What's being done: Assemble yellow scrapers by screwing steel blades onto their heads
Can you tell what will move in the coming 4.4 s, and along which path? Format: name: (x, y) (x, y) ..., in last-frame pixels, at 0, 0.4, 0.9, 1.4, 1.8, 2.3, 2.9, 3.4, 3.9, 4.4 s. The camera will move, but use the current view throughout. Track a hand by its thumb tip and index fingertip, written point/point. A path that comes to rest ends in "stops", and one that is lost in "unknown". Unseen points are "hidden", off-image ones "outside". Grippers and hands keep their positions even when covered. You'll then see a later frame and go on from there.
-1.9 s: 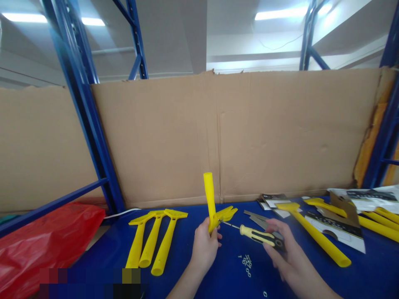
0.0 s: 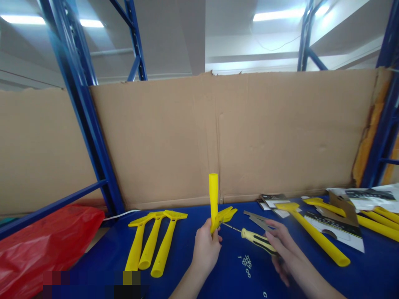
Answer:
right hand: (265, 229)/(264, 222) (265, 229)/(264, 224) (263, 230)/(264, 222) (261, 236)/(265, 222) (265, 227)/(267, 223) (263, 230)/(264, 225) (264, 233)/(264, 220) (265, 236)/(261, 232) (263, 241)/(262, 234) (262, 239)/(261, 242)

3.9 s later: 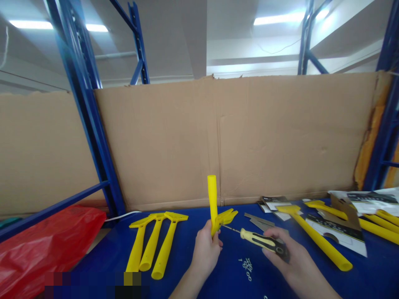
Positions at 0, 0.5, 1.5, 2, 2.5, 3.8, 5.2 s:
yellow scraper with fitted blade: (213, 206) (216, 206) (209, 205) (205, 205) (213, 206) (270, 207) (312, 233)
yellow and black screwdriver: (254, 238) (255, 241) (256, 236) (261, 229) (259, 237) stops
yellow scraper handle: (167, 243) (167, 243) (167, 243) (167, 243) (167, 243) (167, 243) (197, 242)
left hand: (217, 233)/(221, 229) (218, 233)/(222, 230) (216, 229)/(219, 224) (221, 226)/(217, 222) (225, 226)/(217, 227) (204, 212)/(205, 218) (207, 216)/(203, 213)
right hand: (264, 244)/(263, 237) (263, 242)/(262, 245) (266, 232)/(264, 236) (269, 231)/(268, 231) (270, 246)/(266, 241) (283, 227)/(276, 208) (276, 232)/(269, 227)

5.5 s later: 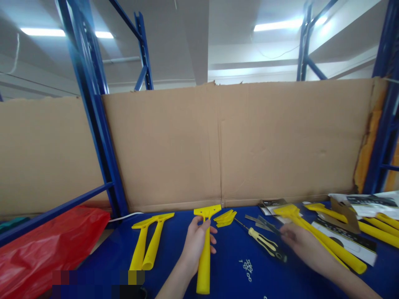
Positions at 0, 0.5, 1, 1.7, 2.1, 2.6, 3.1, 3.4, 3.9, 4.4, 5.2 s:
yellow and black screwdriver: (260, 238) (260, 238) (260, 238) hidden hidden hidden (256, 220) (264, 221) stops
yellow scraper handle: (205, 248) (213, 249) (216, 250) (225, 257) (224, 258) (221, 259) (215, 258) (222, 261) (230, 263) (236, 263) (227, 257)
steel blade: (268, 223) (264, 214) (249, 209) (225, 222) (224, 221) (225, 223) (218, 221) (226, 225) (231, 227) (230, 226) (216, 215)
left hand: (210, 217)/(206, 217) (214, 216)/(216, 223) (213, 214)/(217, 222) (231, 232)/(232, 225) (230, 222)/(232, 226) (224, 216)/(229, 229) (220, 215)/(221, 225) (228, 217)/(230, 229) (223, 217)/(228, 228) (220, 221)/(223, 224) (206, 217)/(210, 219)
right hand: (283, 231)/(279, 235) (271, 223)/(270, 224) (253, 217)/(251, 216) (246, 231)/(233, 225) (245, 239)/(229, 225) (239, 235)/(230, 222) (253, 224)/(250, 217) (236, 228)/(239, 247) (238, 232)/(242, 242) (240, 223)/(243, 236) (261, 218)/(255, 216)

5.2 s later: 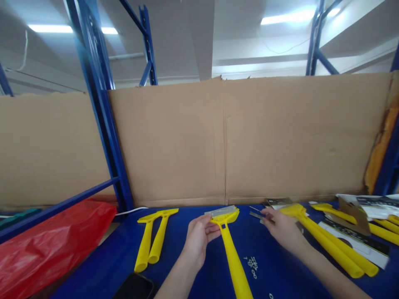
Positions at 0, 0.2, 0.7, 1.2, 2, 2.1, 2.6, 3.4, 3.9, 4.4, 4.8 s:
steel blade: (221, 212) (222, 212) (221, 211) (221, 212) (224, 214) (224, 215) (223, 216) (223, 215) (224, 212) (229, 212) (224, 211)
yellow plastic clamp plate: hidden hidden hidden hidden (245, 200) (252, 197) (254, 210) (238, 257) (240, 250) (238, 249) (250, 238)
left hand: (210, 213)/(214, 215) (212, 214)/(215, 215) (212, 214)/(214, 215) (210, 213)/(212, 215) (213, 214)/(217, 216) (213, 215)/(217, 217) (212, 218)/(215, 219) (211, 214)/(216, 218) (218, 217)/(221, 220) (233, 222)/(234, 226) (229, 223)/(231, 226)
right hand: (265, 217)/(260, 214) (266, 224)/(257, 220) (255, 208)/(250, 204) (234, 216)/(224, 214) (243, 200)/(246, 201) (247, 199)/(253, 200) (248, 202)/(249, 203) (226, 241)/(232, 246) (229, 234)/(234, 240) (229, 232)/(232, 239) (240, 222)/(245, 229)

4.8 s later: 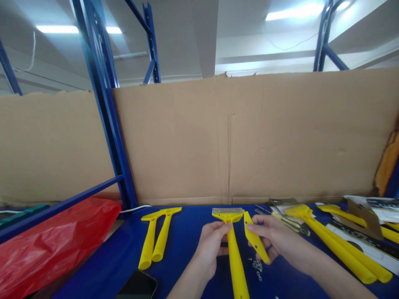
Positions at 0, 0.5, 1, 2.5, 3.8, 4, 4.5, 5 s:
yellow scraper handle: (234, 253) (237, 256) (238, 257) (239, 255) (242, 255) (244, 255) stops
yellow plastic clamp plate: (255, 238) (246, 206) (232, 214) (229, 220) (232, 218) (234, 218) stops
left hand: (233, 223)/(235, 226) (236, 228)/(236, 231) (237, 230)/(237, 231) (239, 231)/(237, 233) (219, 214)/(224, 219) (221, 213)/(225, 220) (225, 216)/(228, 219) (227, 215)/(229, 218)
right hand: (244, 223)/(249, 229) (244, 200)/(246, 202) (234, 209)/(231, 210) (231, 216)/(225, 212) (229, 217)/(231, 230) (230, 220)/(230, 237) stops

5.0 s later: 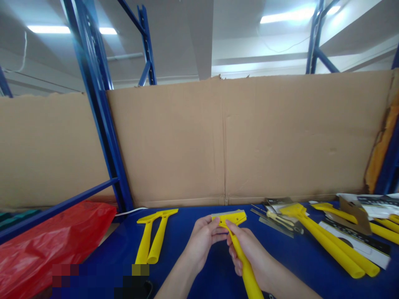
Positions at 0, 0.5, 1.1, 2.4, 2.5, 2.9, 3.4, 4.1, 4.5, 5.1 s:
yellow scraper handle: (242, 255) (242, 256) (242, 256) (264, 245) (265, 244) (263, 253) (261, 255) (258, 254) (251, 257) (252, 257)
steel blade: (227, 213) (227, 213) (228, 213) (253, 200) (254, 200) (245, 206) (240, 208) (237, 209) (233, 213) (231, 215)
yellow plastic clamp plate: (233, 218) (232, 219) (231, 219) (251, 204) (252, 203) (245, 210) (241, 213) (239, 215) (236, 218) (233, 220)
left hand: (223, 216)/(224, 219) (221, 216)/(223, 218) (221, 217)/(220, 209) (235, 243)/(238, 241) (242, 253)/(245, 248) (243, 259)/(247, 261) (248, 264)/(251, 260) (227, 219)/(226, 221) (226, 219)/(224, 221) (226, 222)/(220, 213)
right hand: (227, 220)/(227, 238) (226, 219)/(228, 239) (227, 223)/(228, 240) (251, 207)/(251, 216) (252, 207)/(252, 216) (244, 212)/(244, 225) (240, 215)/(241, 231) (239, 216)/(239, 233) (233, 221)/(233, 239) (234, 222)/(235, 240)

